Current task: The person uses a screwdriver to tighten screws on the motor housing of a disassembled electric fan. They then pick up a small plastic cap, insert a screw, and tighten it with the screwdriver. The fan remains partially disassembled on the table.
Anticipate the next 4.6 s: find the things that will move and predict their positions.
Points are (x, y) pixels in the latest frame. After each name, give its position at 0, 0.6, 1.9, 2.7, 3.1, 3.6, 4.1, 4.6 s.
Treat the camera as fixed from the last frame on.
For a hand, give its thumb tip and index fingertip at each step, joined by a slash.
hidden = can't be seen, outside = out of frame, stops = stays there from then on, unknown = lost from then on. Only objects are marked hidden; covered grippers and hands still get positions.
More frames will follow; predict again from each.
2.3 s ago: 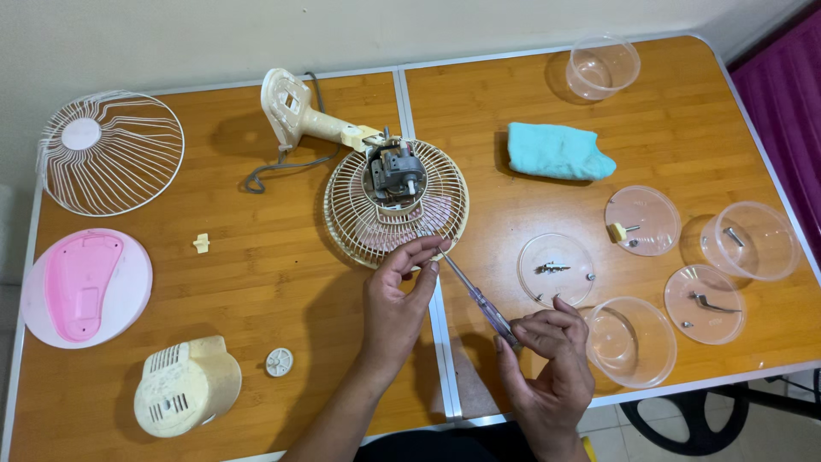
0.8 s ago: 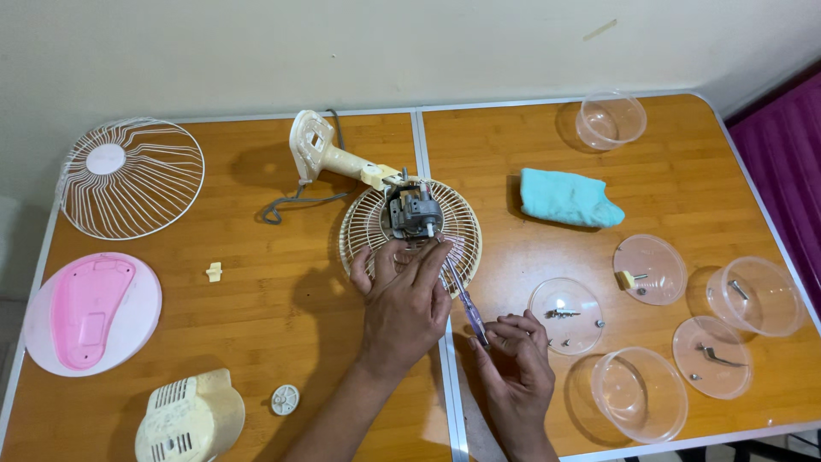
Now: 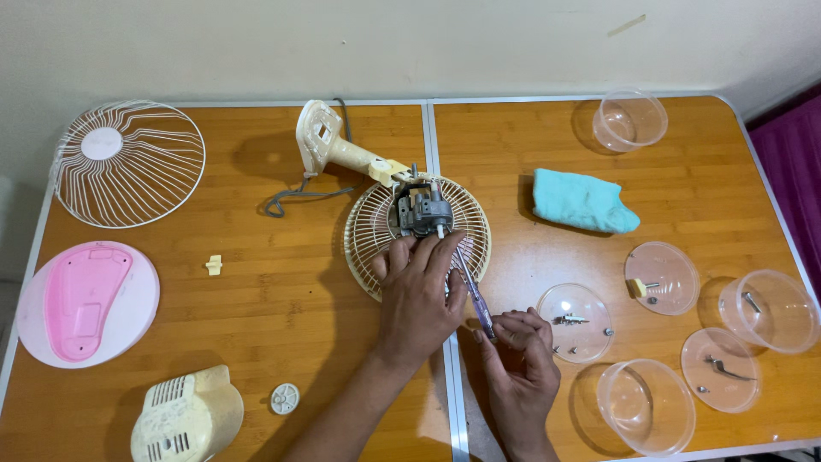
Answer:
screwdriver with clear purple handle: (475, 295) (476, 293) (510, 303) (508, 313) (500, 330) stops
left hand: (456, 276)/(457, 231) (455, 276)/(458, 229) (461, 272)/(461, 252) (444, 284)/(440, 271) (442, 282)/(439, 271) (443, 280)/(443, 268) (439, 287)/(434, 281) (445, 288)/(434, 281)
right hand: (477, 336)/(495, 339) (479, 334)/(493, 330) (525, 337)/(544, 335) (529, 349)/(552, 344) (526, 364)/(551, 364) (515, 363)/(541, 361) stops

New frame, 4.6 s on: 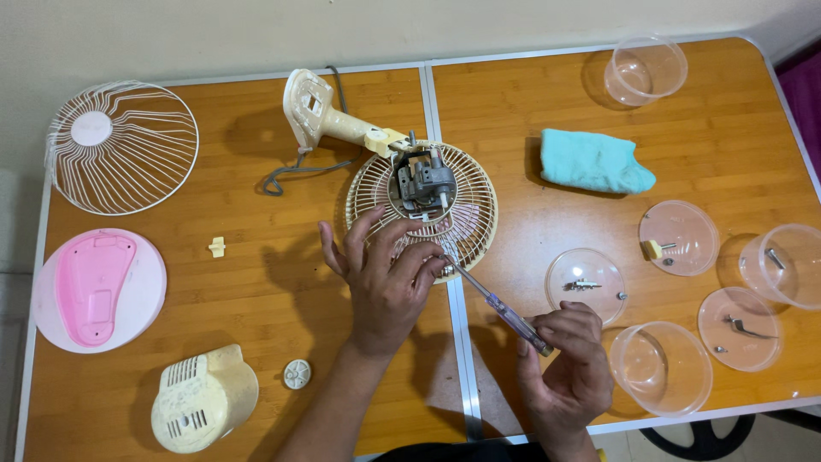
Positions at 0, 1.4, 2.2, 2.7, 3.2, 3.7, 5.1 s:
screwdriver with clear purple handle: (498, 304) (484, 292) (478, 271) (491, 270) (512, 256) (513, 237) (498, 259)
small metal screw: (445, 258) hidden hidden hidden hidden hidden (441, 226)
left hand: (447, 262)/(436, 256) (455, 231)/(458, 236) (459, 216)/(458, 215) (447, 224)/(456, 206) (407, 226)/(406, 206) (410, 233)/(407, 216) (441, 241)/(429, 228)
right hand: (522, 335)/(547, 333) (490, 333)/(512, 335) (476, 313)/(499, 315) (500, 308)/(518, 309) (537, 289)/(561, 276) (549, 258)/(573, 251) (526, 279)/(549, 277)

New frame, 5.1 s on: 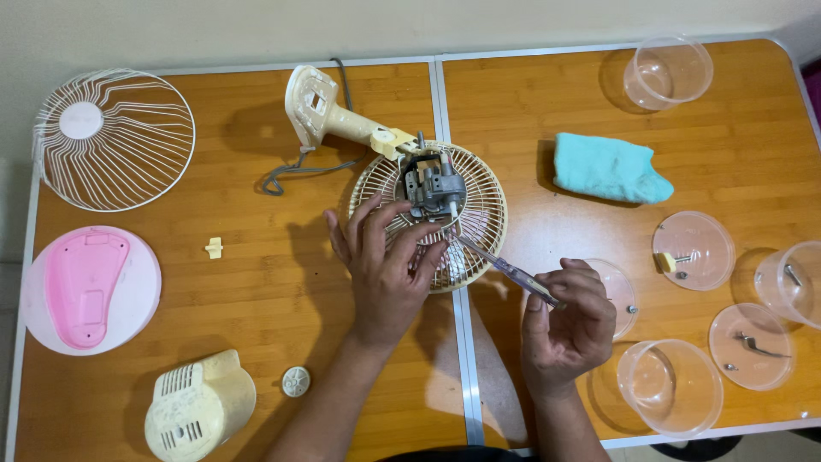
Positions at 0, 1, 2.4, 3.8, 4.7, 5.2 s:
screwdriver with clear purple handle: (508, 268) (512, 269) (487, 284) (493, 275) (490, 261) (492, 259)
left hand: (448, 244)/(436, 231) (438, 245)/(432, 243) (435, 247)/(439, 242) (462, 230)/(469, 215) (460, 233)/(464, 207) (453, 241)/(468, 212)
right hand: (537, 289)/(561, 290) (546, 289)/(571, 286) (512, 317)/(518, 307) (507, 315)/(510, 309) (499, 303)/(504, 293) (501, 301)/(511, 288)

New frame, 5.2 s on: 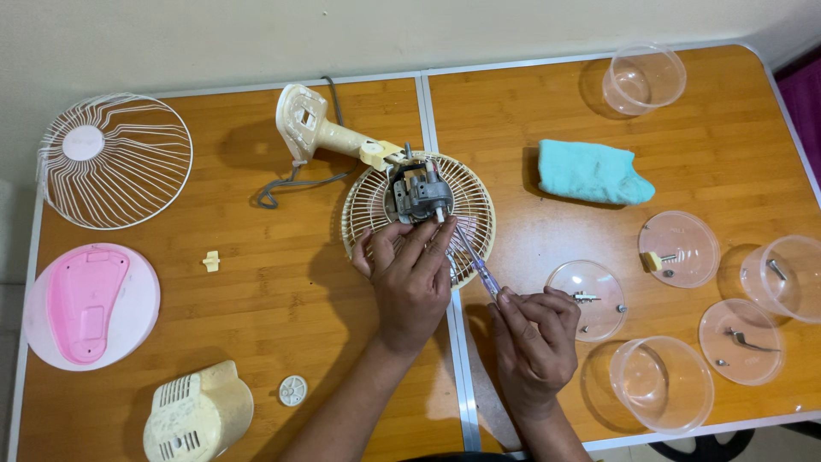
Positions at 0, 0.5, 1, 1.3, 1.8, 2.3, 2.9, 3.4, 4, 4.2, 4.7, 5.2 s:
left hand: (442, 249)/(454, 220) (451, 257)/(469, 233) (468, 267)/(479, 249) (470, 272)/(483, 251) (470, 270)/(483, 249) (463, 268)/(473, 253) (462, 269)/(470, 258) (468, 272)/(472, 254) (465, 276)/(478, 257) (468, 277)/(478, 260) (467, 280)/(485, 256) (467, 275)/(478, 262)
right hand: (491, 307)/(499, 293) (488, 308)/(504, 290) (481, 311)/(507, 305) (477, 317)/(499, 306) (486, 312)/(498, 309) (478, 311)/(502, 320) (476, 309)/(499, 309) (478, 309)/(499, 311) (476, 309)/(497, 309) (470, 314)/(501, 304) (466, 312)/(501, 304) (475, 311)/(500, 305)

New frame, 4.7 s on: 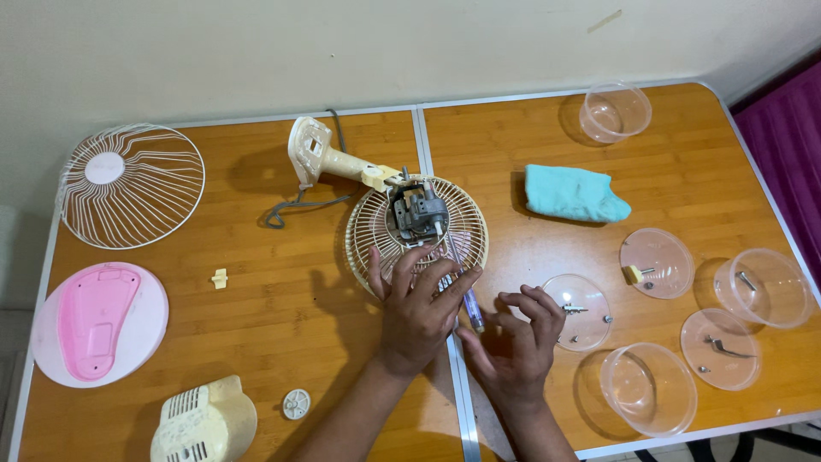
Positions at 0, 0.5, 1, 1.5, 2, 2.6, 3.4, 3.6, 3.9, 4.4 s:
right hand: (460, 325)/(493, 315) (469, 324)/(493, 317) (465, 326)/(493, 317) (466, 324)/(494, 313) (467, 325)/(496, 312) (477, 318)/(495, 306) (475, 319)/(490, 309) (474, 320)/(500, 302) (478, 314)/(495, 307) (480, 313)/(486, 301)

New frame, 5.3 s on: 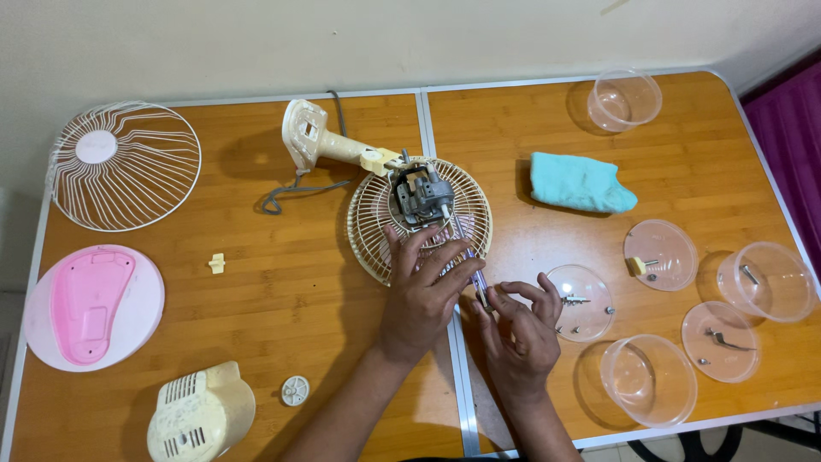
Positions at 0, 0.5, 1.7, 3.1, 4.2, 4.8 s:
screwdriver with clear purple handle: (472, 262) (473, 264) (451, 259) stops
left hand: (465, 282)/(481, 263) (462, 278)/(480, 264) (453, 278)/(460, 266) (454, 275)/(461, 264) stops
right hand: (477, 303)/(488, 291) (475, 305)/(488, 295) (465, 305)/(469, 299) (463, 306)/(468, 299) (462, 302)/(467, 295) (462, 298)/(472, 293)

